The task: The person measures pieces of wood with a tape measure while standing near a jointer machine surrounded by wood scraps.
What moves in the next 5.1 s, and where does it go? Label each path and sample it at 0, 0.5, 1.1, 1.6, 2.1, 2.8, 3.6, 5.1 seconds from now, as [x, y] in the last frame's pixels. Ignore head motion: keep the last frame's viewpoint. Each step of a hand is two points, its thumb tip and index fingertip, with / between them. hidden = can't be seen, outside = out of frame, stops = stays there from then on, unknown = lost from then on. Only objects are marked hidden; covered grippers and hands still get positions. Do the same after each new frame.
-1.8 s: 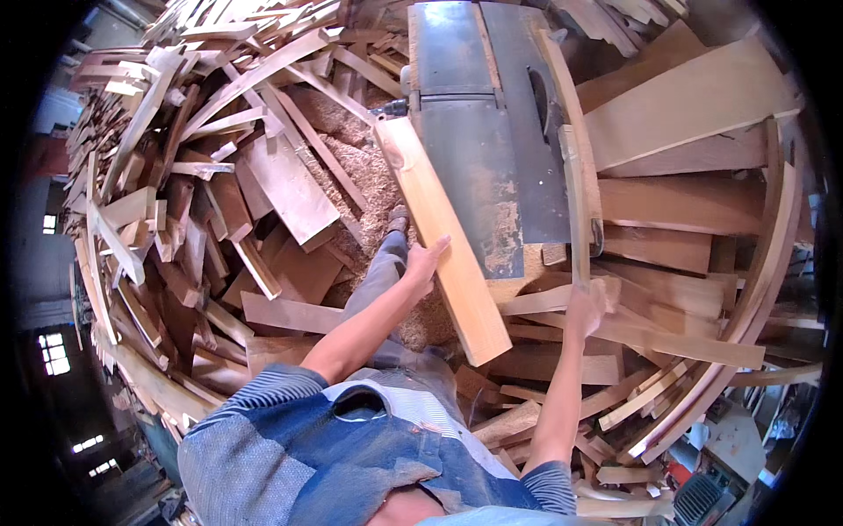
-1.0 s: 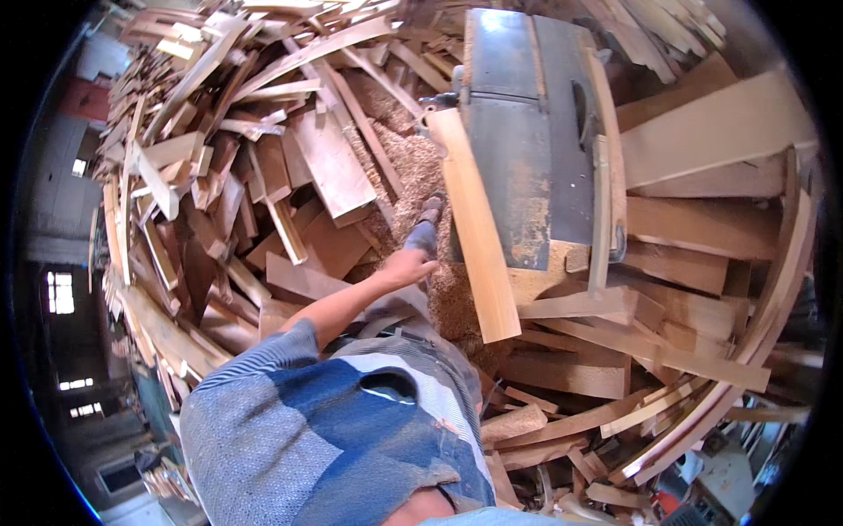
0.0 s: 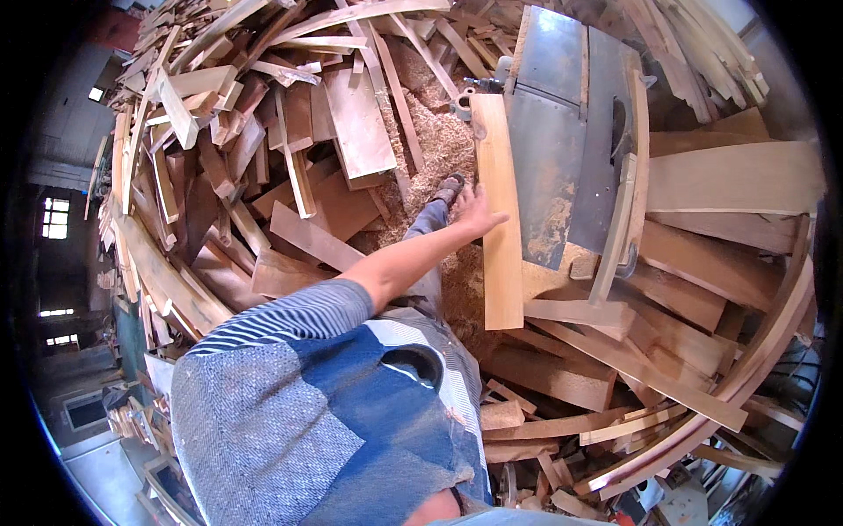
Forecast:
light wooden plank with a knot: [499, 210] [499, 215] [547, 175] [570, 240] [544, 206] [518, 185] [516, 204] [461, 183]
yellow tape measure: hidden [475, 427] [619, 329] [606, 198] [637, 332] [480, 377] [616, 141] [573, 308]
left hand: [503, 217]/[477, 183] [517, 212]/[483, 182] [556, 205]/[547, 139] [556, 266]/[574, 219] [536, 239]/[541, 186] [527, 202]/[504, 146] [521, 228]/[518, 189] [484, 167]/[479, 147]
right hand: [461, 406]/[466, 400] [475, 437]/[487, 424] [622, 324]/[641, 313] [590, 194]/[620, 188] [632, 330]/[648, 323] [470, 386]/[485, 355] [602, 133]/[621, 117] [566, 312]/[571, 284]

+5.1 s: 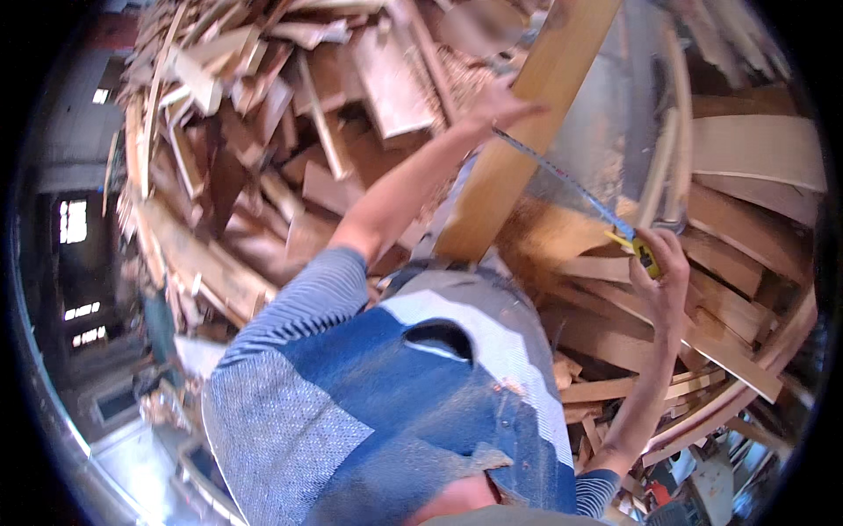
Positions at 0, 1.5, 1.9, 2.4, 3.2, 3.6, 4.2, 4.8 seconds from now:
light wooden plank with a knot: [529, 125] [496, 147] [492, 145] [480, 130] [476, 139] [437, 144] [374, 149] [414, 143]
yellow tape measure: [645, 255] [572, 268] [567, 297] [578, 336] [587, 381] [651, 313] [670, 291] [672, 288]
left hand: [547, 111]/[538, 91] [519, 115]/[505, 116] [513, 108]/[500, 110] [495, 94]/[485, 99] [478, 79]/[484, 91] [419, 88]/[436, 98] [351, 97]/[366, 104] [403, 80]/[413, 89]
right hand: [638, 260]/[643, 230] [570, 273]/[565, 257] [568, 292]/[565, 269] [519, 360]/[517, 353] [598, 383]/[599, 374] [650, 304]/[656, 307] [667, 281]/[676, 291] [670, 280]/[676, 290]

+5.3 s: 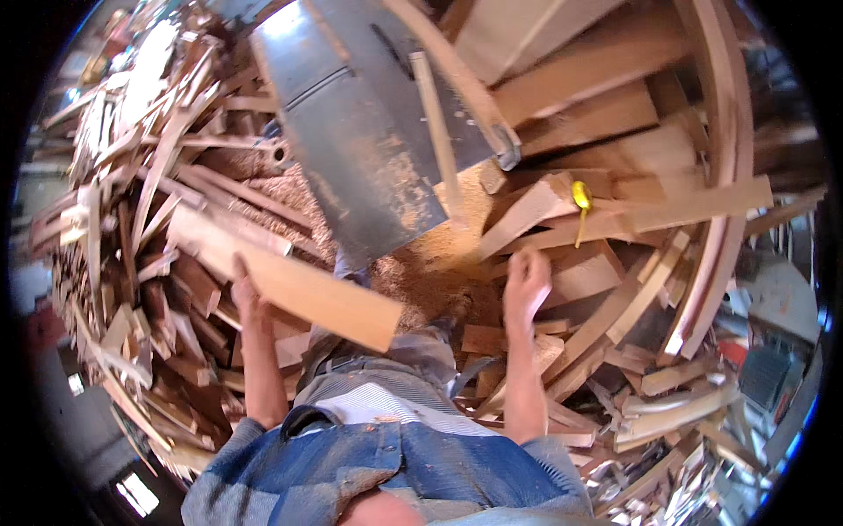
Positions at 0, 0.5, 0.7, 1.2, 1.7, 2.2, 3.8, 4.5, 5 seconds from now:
light wooden plank with a knot: [283, 280] [350, 196] [349, 173] [311, 104] [289, 51] [289, 36] [291, 33] [342, 136] [292, 54]
left hand: [238, 259]/[255, 253] [355, 185]/[337, 191] [353, 148]/[332, 153] [317, 249]/[313, 252] [328, 262]/[321, 262] [324, 272]/[317, 271] [325, 262]/[317, 262] [343, 268]/[334, 266] [329, 264]/[320, 261]
right hand: [516, 257]/[525, 248] [441, 302]/[434, 266] [415, 282]/[405, 240] [364, 175]/[350, 137] [320, 78]/[313, 54] [318, 59]/[311, 37] [321, 61]/[315, 38] [395, 237]/[383, 200] [325, 92]/[320, 66]

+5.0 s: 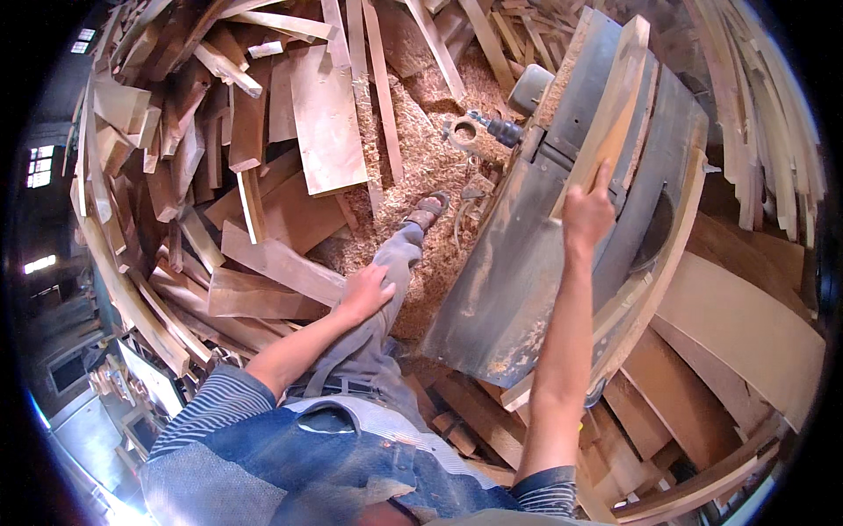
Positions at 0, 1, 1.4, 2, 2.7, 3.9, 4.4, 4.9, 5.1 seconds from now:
light wooden plank with a knot: [610, 116] [539, 258] [494, 325] [536, 243] [585, 144] [605, 119] [522, 284] [530, 274] [529, 265]
left hand: [393, 286]/[385, 269] [482, 307]/[469, 271] [496, 349]/[495, 323] [552, 247]/[551, 210] [409, 270]/[399, 254] [509, 234]/[496, 211] [484, 287]/[537, 312] [494, 293]/[511, 307] [452, 300]/[456, 298]
right hand: [581, 191]/[607, 162] [470, 363]/[501, 345] [428, 414]/[452, 404] [473, 346]/[504, 325] [550, 230]/[579, 197] [582, 200]/[609, 167] [513, 370]/[509, 344] [489, 372]/[527, 344] [479, 360]/[513, 341]

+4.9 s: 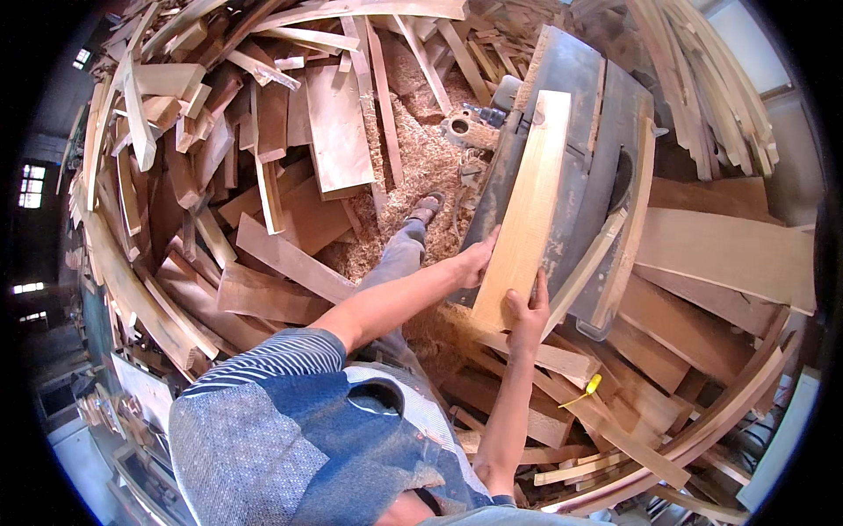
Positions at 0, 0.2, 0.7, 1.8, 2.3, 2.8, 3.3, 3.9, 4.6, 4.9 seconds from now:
light wooden plank with a knot: [529, 210] [528, 203] [534, 165] [570, 67] [529, 166] [540, 214] [529, 213] [525, 200] [511, 206] [509, 212]
yellow tape measure: [593, 384] [593, 384] [593, 384] [593, 384] [593, 384] [595, 385] [597, 386] [488, 266] [565, 328] [562, 326]
left hand: [502, 232]/[517, 251] [466, 251]/[468, 254] [406, 262]/[406, 265] [412, 239]/[409, 239] [455, 196]/[501, 227] [480, 242]/[524, 269] [466, 246]/[510, 266] [470, 258]/[502, 273] [456, 250]/[494, 264] [454, 248]/[493, 264]
right hand: [512, 293]/[538, 270] [498, 296]/[525, 270] [506, 253]/[529, 227] [562, 108]/[575, 90] [513, 217]/[525, 208] [592, 368]/[596, 374] [607, 377]/[601, 374] [485, 259]/[484, 248] [563, 334]/[562, 308] [560, 331]/[559, 307]

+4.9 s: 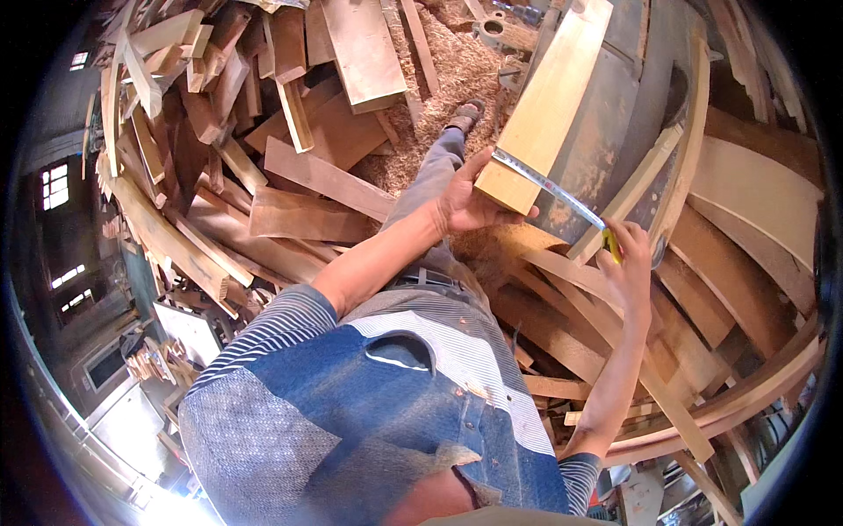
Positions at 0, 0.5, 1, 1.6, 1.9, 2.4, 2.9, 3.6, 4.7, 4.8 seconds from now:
light wooden plank with a knot: [549, 105] [549, 104] [548, 105] [536, 86] [535, 57] [473, 76] [464, 86] [456, 95] [589, 160] [615, 175]
yellow tape measure: [613, 243] [612, 242] [610, 247] [575, 305] [596, 251] [585, 264] [574, 256] [580, 281] [792, 243] [803, 226]
short narrow wooden stick: [631, 193] [631, 193] [631, 193] [631, 193] [631, 193] [631, 193] [631, 193] [618, 188] [641, 304] [641, 304]
left hand: [486, 144]/[533, 165] [485, 144]/[531, 166] [481, 133]/[522, 154] [514, 119]/[506, 107] [478, 154]/[475, 123] [429, 178]/[425, 146] [422, 187]/[420, 157] [422, 191]/[420, 159] [578, 184]/[575, 157] [588, 210]/[588, 173]
right hand: [609, 250]/[610, 222] [606, 250]/[607, 221] [601, 256]/[604, 227] [562, 298]/[575, 277] [575, 244]/[588, 231] [569, 253]/[577, 251] [557, 245]/[567, 244] [568, 272]/[579, 271] [785, 231]/[791, 205] [797, 210]/[802, 187]

